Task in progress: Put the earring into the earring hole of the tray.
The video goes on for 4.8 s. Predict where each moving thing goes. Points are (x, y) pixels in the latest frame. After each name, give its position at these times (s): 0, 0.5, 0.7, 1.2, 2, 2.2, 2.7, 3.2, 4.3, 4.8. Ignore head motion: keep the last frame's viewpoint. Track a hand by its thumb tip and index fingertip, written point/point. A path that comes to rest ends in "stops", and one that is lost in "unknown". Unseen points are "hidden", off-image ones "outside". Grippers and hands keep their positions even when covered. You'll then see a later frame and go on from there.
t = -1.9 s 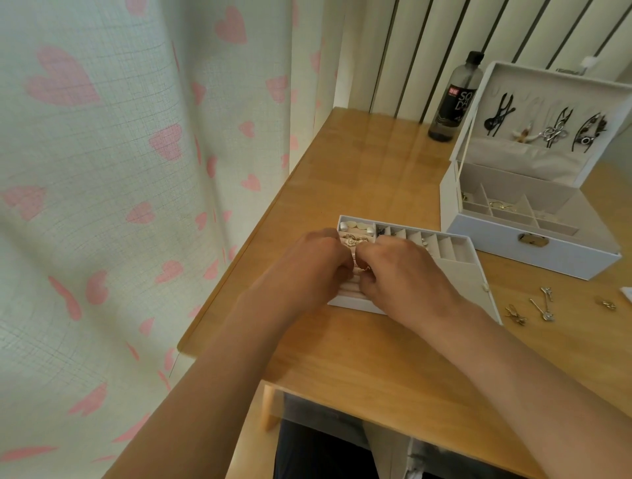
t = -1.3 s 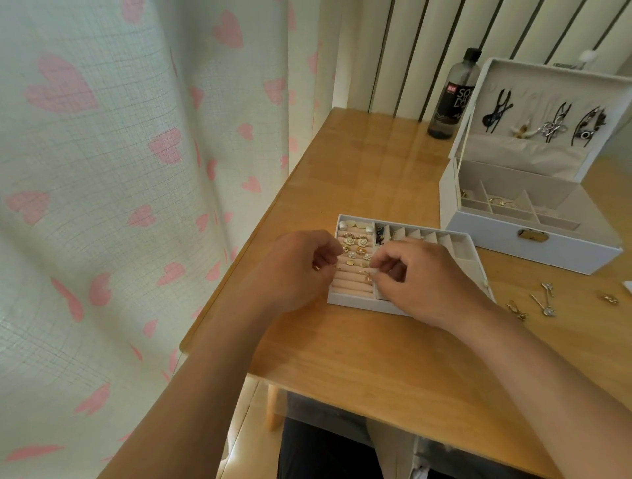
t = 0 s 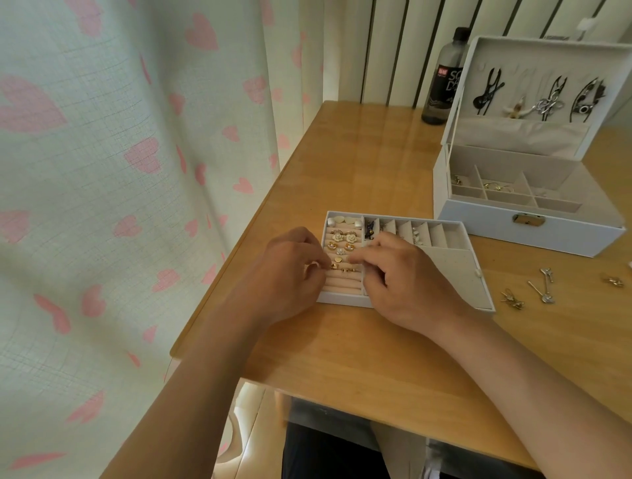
silver dangling earring: (546, 277) (546, 277) (546, 277) (544, 277) (541, 279) (547, 277) (567, 266) (574, 265) (549, 275) (557, 264)
silver dangling earring: (543, 295) (543, 295) (543, 295) (543, 295) (543, 295) (543, 295) (550, 272) (558, 246) (538, 266) (518, 221)
left hand: (317, 263)/(332, 261) (319, 263)/(333, 264) (325, 258)/(335, 258) (473, 268)/(479, 263) (559, 300)/(548, 298) (555, 297)/(550, 299) (560, 294)/(554, 297) (557, 235)/(572, 243) (536, 266)/(548, 265) (515, 225)/(529, 221)
right hand: (366, 261)/(345, 258) (364, 265)/(343, 263) (369, 264)/(344, 257) (526, 250)/(499, 248) (553, 273)/(539, 266) (551, 279)/(555, 275) (569, 264)/(586, 256) (577, 256)/(589, 248) (559, 267)/(553, 261) (566, 259)/(564, 248)

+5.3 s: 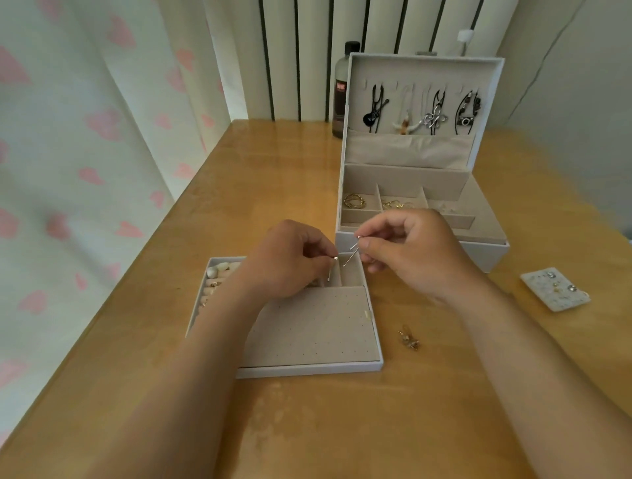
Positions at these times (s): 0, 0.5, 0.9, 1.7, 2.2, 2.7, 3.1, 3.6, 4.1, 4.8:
silver dangling earring: (353, 251) (349, 260) (332, 272) stops
gold ornate drop earring: (409, 339) (409, 339) (409, 339) (409, 339) (409, 339) (409, 339) (409, 331) (432, 293) (434, 293) (426, 289)
left hand: (328, 259)/(335, 258) (306, 241)/(320, 241) (299, 242)/(309, 241) (304, 250)/(315, 252) (333, 269)/(332, 276) (374, 273)/(374, 276) (403, 290)/(408, 289) (421, 297)/(426, 286) (429, 295)/(425, 288) (430, 299)/(425, 285)
right hand: (362, 241)/(358, 237) (355, 245)/(347, 243) (331, 254)/(330, 256) (345, 259)/(323, 256) (426, 256)/(406, 258) (410, 329)/(397, 317) (417, 324)/(412, 330) (443, 287)/(433, 287) (445, 295)/(436, 283) (434, 292)/(435, 285)

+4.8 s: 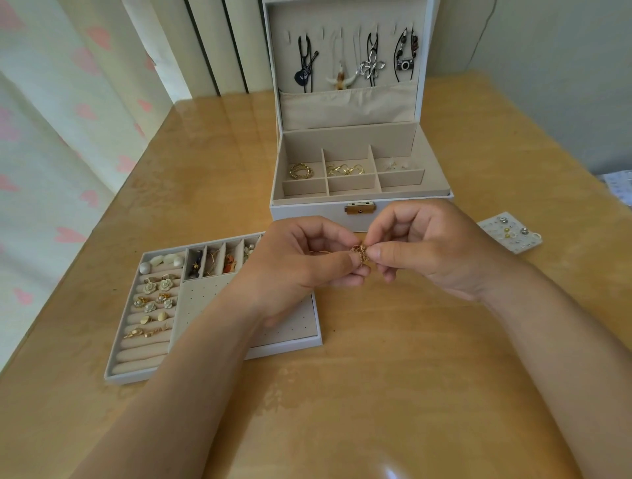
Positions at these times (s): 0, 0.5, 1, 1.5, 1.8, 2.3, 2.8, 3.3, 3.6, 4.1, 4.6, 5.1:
gold ornate drop earring: (362, 254) (361, 248) (385, 243) (295, 222) (294, 234) (293, 253) (293, 253) hidden hidden hidden hidden hidden
gold ornate drop earring: (455, 250) (455, 250) (418, 254) (380, 259) (357, 261) (295, 243) hidden hidden hidden hidden (255, 220) (237, 220)
left hand: (359, 264)/(359, 249) (359, 256)/(356, 247) (386, 253)/(393, 246) (298, 228)/(300, 222) (282, 239)/(292, 234) (253, 228)/(268, 222) (245, 233)/(262, 230) (241, 230)/(257, 224) (239, 230)/(256, 222) (224, 223)/(242, 217) (238, 221)/(251, 204) (230, 216)/(229, 211)
right hand: (368, 256)/(368, 249) (479, 220)/(465, 220) (462, 247)/(446, 253) (437, 240)/(430, 237) (372, 243)/(370, 238) (305, 231)/(302, 227) (313, 255)/(281, 238) (285, 238)/(290, 247) (291, 244)/(291, 249) (290, 237)/(291, 251) (259, 210)/(255, 219) (266, 231)/(264, 233)

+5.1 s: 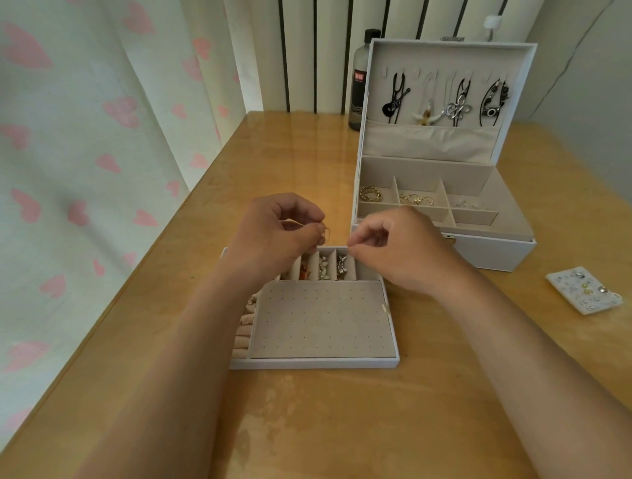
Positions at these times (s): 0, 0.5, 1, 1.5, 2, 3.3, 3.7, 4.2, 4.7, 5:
perforated tray cover panel: (323, 319) (323, 319) (323, 319) (323, 319) (323, 319) (319, 308) (269, 271) (260, 274) (268, 274) (270, 274)
gold ornate drop earring: hidden hidden (329, 236) (327, 231) (332, 230) (384, 253) (333, 272) (312, 284) (320, 298) (320, 298)
gold ornate drop earring: (325, 232) (312, 224) (321, 235) (325, 235) (331, 235) (384, 255) (334, 274) (314, 285) (327, 295) (327, 295)
left hand: (319, 227)/(319, 222) (301, 220)/(312, 219) (308, 233)/(320, 232) (321, 234)/(322, 221) (331, 230)/(326, 219) (365, 259)/(368, 263) (269, 217)/(274, 215) (256, 222)/(262, 220) (269, 221)/(275, 221) (273, 223)/(277, 220)
right hand: (348, 246)/(346, 247) (342, 264)/(339, 268) (330, 231)/(337, 237) (339, 209)/(333, 218) (334, 228)/(331, 225) (394, 261)/(382, 252) (348, 276)/(335, 269) (322, 286)/(311, 281) (333, 284)/(309, 282) (354, 262)/(326, 273)

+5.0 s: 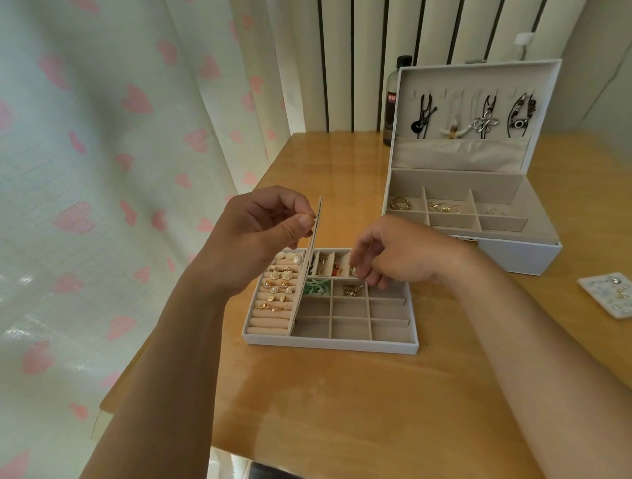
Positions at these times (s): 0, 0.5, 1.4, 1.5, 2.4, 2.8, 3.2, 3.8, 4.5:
perforated tray cover panel: (307, 265) (308, 266) (311, 269) (311, 269) (311, 268) (310, 267) (312, 268) (320, 272) (319, 272)
left hand: (310, 221)/(313, 220) (314, 221)/(317, 220) (321, 224)/(323, 224) (321, 224)/(323, 223) (320, 222)/(321, 225) (319, 222)/(322, 223) (323, 223)/(327, 224) (334, 228)/(336, 230) (331, 226)/(334, 229)
right hand: (381, 261)/(355, 269) (379, 265)/(345, 275) (363, 284)/(370, 294) (365, 280)/(376, 290) (362, 281)/(372, 292) (348, 280)/(354, 294) (358, 266)/(360, 279) (365, 265)/(359, 274) (363, 267)/(355, 276)

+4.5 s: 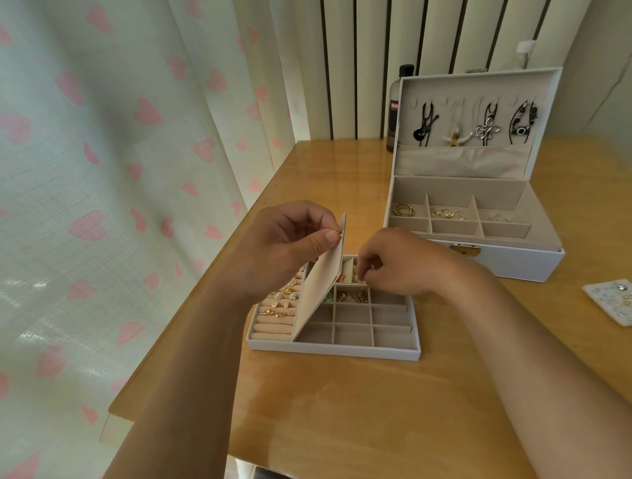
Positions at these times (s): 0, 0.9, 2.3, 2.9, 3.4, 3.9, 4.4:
perforated tray cover panel: (321, 278) (368, 325) (380, 327) (326, 264) (316, 270) (366, 332) (364, 329)
clear crystal earring: (500, 217) (500, 217) (500, 217) (500, 217) (500, 217) (500, 217) (486, 206)
left hand: (332, 234)/(335, 237) (405, 291)/(410, 296) (425, 298)/(410, 296) (346, 215)/(333, 230) (333, 216)/(321, 227) (420, 303)/(411, 303) (426, 305)/(413, 304)
right hand: (365, 273)/(357, 283) (432, 280)/(423, 286) (430, 276)/(424, 279) (431, 277)/(426, 282) (427, 275)/(422, 280) (523, 193)/(503, 187) (493, 209)/(495, 212)

